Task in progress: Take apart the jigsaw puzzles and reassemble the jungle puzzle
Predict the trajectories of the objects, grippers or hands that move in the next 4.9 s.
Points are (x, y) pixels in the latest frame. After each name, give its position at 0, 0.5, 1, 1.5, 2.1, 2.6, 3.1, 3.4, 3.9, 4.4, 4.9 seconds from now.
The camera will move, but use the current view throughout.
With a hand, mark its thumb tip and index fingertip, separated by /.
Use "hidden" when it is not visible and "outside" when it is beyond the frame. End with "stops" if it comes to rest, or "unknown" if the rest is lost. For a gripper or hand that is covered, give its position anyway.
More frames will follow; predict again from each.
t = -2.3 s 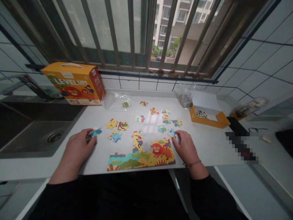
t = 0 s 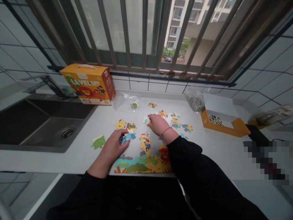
blue elephant head puzzle piece with cream edge: (130, 136) (131, 135) (131, 135) (131, 135) (131, 136) (135, 135) (155, 122) (153, 130) stops
sky puzzle piece with red sun: (147, 120) (151, 123) (145, 127) (145, 128) stops
left hand: (128, 140)/(128, 133) (128, 140)/(128, 133) (128, 140)/(128, 134) (128, 140)/(128, 134) (128, 140)/(129, 134) (132, 140)/(130, 136) (148, 150)/(148, 138) (149, 152)/(150, 141) (149, 152)/(149, 141) (139, 144)/(137, 136) (123, 140)/(118, 135)
right hand: (148, 124)/(148, 119) (151, 120)/(152, 121) (146, 127)/(146, 124) (145, 129)/(146, 125) (145, 132)/(145, 126) (142, 129)/(141, 126) (157, 120)/(156, 118) (155, 127)/(154, 125) (154, 129)/(155, 127) (157, 123)/(158, 123) (160, 120)/(160, 121)

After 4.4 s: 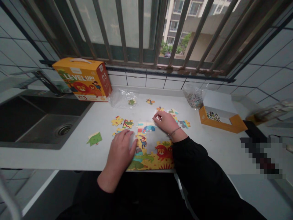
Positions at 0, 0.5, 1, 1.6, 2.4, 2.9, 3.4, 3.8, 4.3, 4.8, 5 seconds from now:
blue and yellow elephant puzzle piece: (117, 131) (117, 135) (141, 130) (164, 124) (150, 131) (150, 132) (150, 134) stops
left hand: (136, 140)/(134, 132) (119, 136)/(114, 132) (144, 133)/(137, 137) (135, 132)/(129, 126) (145, 145)/(146, 139) (146, 146)/(147, 137) (148, 150)/(149, 138) (150, 151)/(149, 139) (147, 149)/(147, 139) stops
right hand: (154, 119)/(155, 119) (157, 116)/(157, 118) (142, 132)/(144, 131) (163, 121)/(166, 124) (150, 132)/(151, 128) (150, 134)/(151, 129) (151, 132)/(152, 130) (186, 124)/(186, 126) (182, 139)/(186, 132) (182, 140)/(186, 133) (178, 133)/(178, 129)

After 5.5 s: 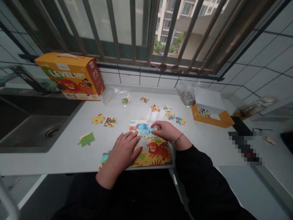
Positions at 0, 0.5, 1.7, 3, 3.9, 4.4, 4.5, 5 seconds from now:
teal sky puzzle piece with green bush: hidden hidden hidden hidden (168, 123) (167, 123) (167, 123) (156, 121)
left hand: (141, 148)/(141, 138) (140, 147)/(141, 138) (140, 147)/(142, 138) (151, 155)/(154, 143) (150, 153)/(150, 142) stops
right hand: (152, 132)/(151, 129) (152, 134)/(152, 130) (153, 140)/(150, 130) (153, 139)/(150, 130) (167, 125)/(172, 122) (166, 128)/(167, 120) (166, 128)/(168, 121) (156, 121)/(157, 115)

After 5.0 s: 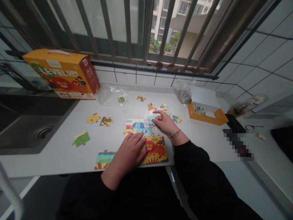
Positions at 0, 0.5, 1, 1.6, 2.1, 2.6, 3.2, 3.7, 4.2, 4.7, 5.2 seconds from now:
teal sky puzzle piece with green bush: (152, 120) (148, 120) (148, 123) stops
cream and green leafy puzzle piece: (164, 106) (164, 106) (164, 106) (164, 106) (164, 106) (164, 107) (156, 116) (155, 119) (163, 116) (166, 116) (170, 117)
left hand: (146, 151)/(147, 141) (145, 151)/(147, 141) (146, 151)/(147, 141) (145, 151)/(147, 141) (145, 151)/(146, 141) (145, 151)/(146, 141) (145, 150)/(147, 141) (145, 150)/(146, 141) (145, 151)/(146, 142) (143, 153)/(146, 151) (145, 166)/(152, 161)
right hand: (153, 120)/(153, 114) (148, 122)/(150, 119) (147, 123)/(149, 119) (162, 114)/(167, 112) (162, 111)/(166, 108) (162, 109)/(165, 103) (156, 113)/(154, 110) (156, 115)/(154, 114) (164, 110)/(162, 110) (166, 109)/(165, 111) (171, 109)/(171, 110)

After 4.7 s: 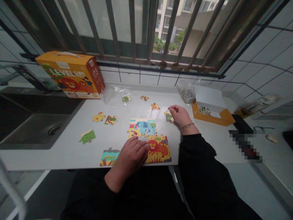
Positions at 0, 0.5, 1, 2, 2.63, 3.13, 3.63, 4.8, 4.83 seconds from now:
cream and green leafy puzzle piece: (169, 116) (174, 116) (186, 120) (175, 128) stops
puzzle piece with brown tree branch: (111, 120) (111, 120) (111, 120) (111, 120) (111, 120) (110, 119) (115, 118) (142, 143) (142, 143)
left hand: (146, 152)/(149, 150) (148, 164)/(154, 160) (145, 165)/(154, 160) (159, 166)/(161, 153) (112, 122)/(102, 123) (111, 123)/(105, 120) (112, 119)/(110, 116) unknown
right hand: (169, 109)/(168, 111) (174, 109)/(174, 110) (186, 109)/(186, 112) (170, 118)/(171, 120) (170, 120)/(171, 121) (170, 118)/(171, 120) stops

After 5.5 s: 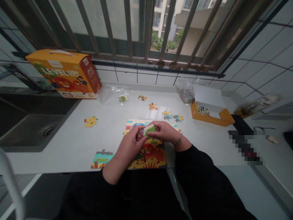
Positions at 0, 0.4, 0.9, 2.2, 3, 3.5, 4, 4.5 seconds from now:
green treetop corner puzzle piece: (149, 130) (158, 123) stops
left hand: (146, 138)/(146, 131) (150, 171)/(153, 149) (147, 165)/(148, 146) (151, 164)/(153, 149) (153, 166)/(154, 148) (154, 165)/(153, 148) (157, 162)/(155, 146) (162, 161)/(159, 145)
right hand: (148, 134)/(147, 129) (155, 122)/(156, 120) (154, 123)/(156, 122) (161, 126)/(158, 125) (159, 132)/(158, 129) (161, 127)/(160, 127) (165, 117)/(170, 115) (164, 118)/(169, 112)

